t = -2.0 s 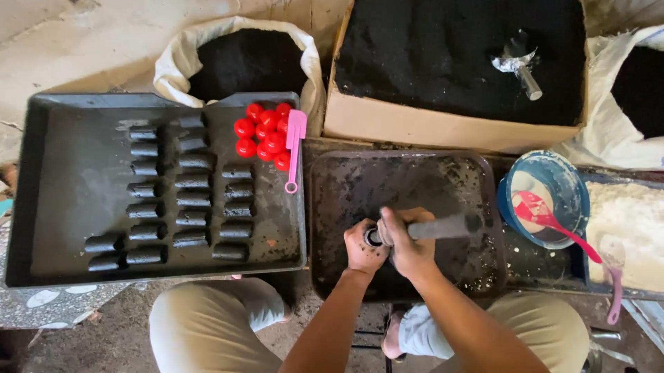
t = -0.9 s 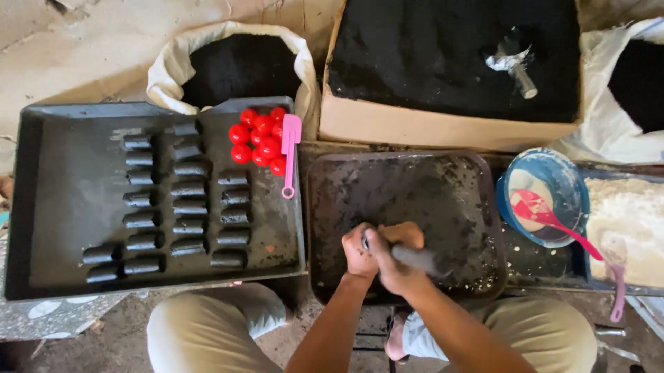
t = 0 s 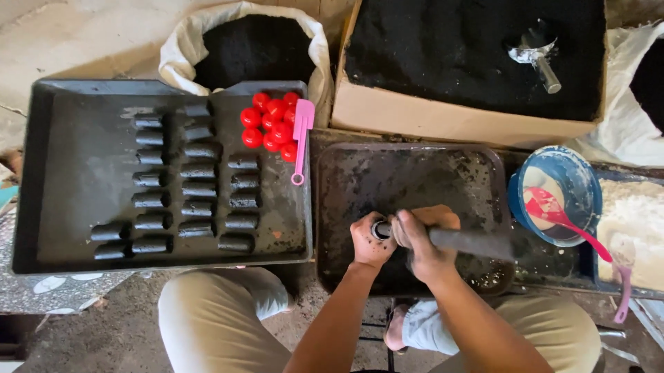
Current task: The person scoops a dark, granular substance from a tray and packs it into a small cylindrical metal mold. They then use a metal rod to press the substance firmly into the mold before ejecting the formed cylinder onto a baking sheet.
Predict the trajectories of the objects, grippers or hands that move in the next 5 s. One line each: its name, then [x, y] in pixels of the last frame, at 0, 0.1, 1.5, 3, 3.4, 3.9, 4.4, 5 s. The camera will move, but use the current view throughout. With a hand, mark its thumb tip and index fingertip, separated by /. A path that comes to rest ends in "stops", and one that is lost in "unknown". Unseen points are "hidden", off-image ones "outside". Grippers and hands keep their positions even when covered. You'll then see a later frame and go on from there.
long dark metal rod: [440, 238] [434, 232] [446, 235] [454, 239] [427, 220] [441, 249] [430, 235] [430, 231]
right hand: [396, 211]/[418, 249] [394, 209]/[413, 246] [402, 205]/[421, 249] [411, 210]/[428, 250] [388, 195]/[403, 234] [396, 220]/[424, 259] [388, 210]/[417, 243] [391, 206]/[412, 243]

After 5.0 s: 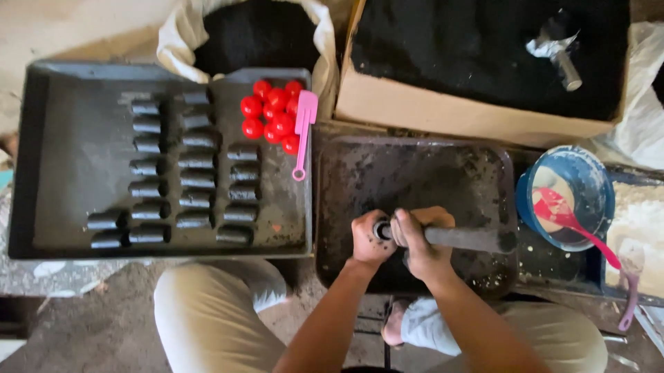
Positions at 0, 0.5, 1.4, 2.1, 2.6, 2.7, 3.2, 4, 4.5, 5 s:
long dark metal rod: [438, 236] [441, 242] [442, 245] [461, 240] [438, 241] [440, 232] [430, 238] [441, 239] [455, 244] [436, 246]
right hand: [398, 208]/[417, 248] [402, 216]/[421, 254] [402, 215]/[417, 256] [417, 209]/[435, 251] [397, 212]/[420, 248] [400, 205]/[414, 244] [392, 211]/[412, 248] [401, 211]/[423, 247] [416, 216]/[433, 255] [394, 215]/[417, 255]

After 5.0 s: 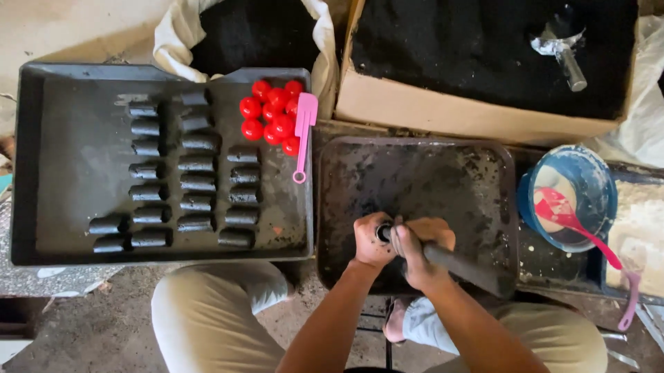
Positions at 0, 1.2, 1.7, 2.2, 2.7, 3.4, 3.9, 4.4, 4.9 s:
long dark metal rod: [438, 255] [423, 244] [430, 244] [433, 228] [442, 250] [451, 259] [441, 238] [545, 261] [491, 220]
right hand: [396, 224]/[418, 263] [392, 216]/[404, 252] [389, 214]/[407, 253] [397, 202]/[406, 241] [409, 226]/[390, 236] [408, 225]/[426, 269] [398, 211]/[412, 250] [491, 234]/[495, 266] [465, 192]/[462, 226]

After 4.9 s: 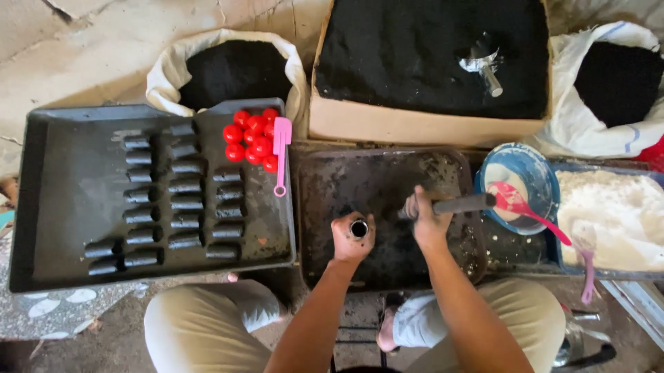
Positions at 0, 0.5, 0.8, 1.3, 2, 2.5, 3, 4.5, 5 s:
small cylindrical metal mold: [358, 228] [356, 242] [354, 243] [354, 242] [346, 208] [338, 245] [320, 236] [284, 254] [284, 253]
long dark metal rod: [444, 206] [447, 210] [442, 211] [440, 212] [443, 221] [411, 325] [414, 296] [330, 346] [328, 352]
left hand: [367, 219]/[366, 230] [367, 233]/[362, 242] [336, 282]/[334, 272] [342, 238]/[362, 240] [347, 186]/[347, 203] [334, 224]/[322, 243] [305, 217]/[325, 224] [269, 239]/[284, 248] [268, 239]/[274, 251]
right hand: [420, 184]/[422, 215] [423, 186]/[425, 217] [418, 192]/[426, 217] [418, 191]/[417, 223] [418, 195]/[419, 228] [425, 276]/[417, 274] [412, 302]/[410, 292] [326, 345]/[321, 340] [320, 345]/[316, 332]

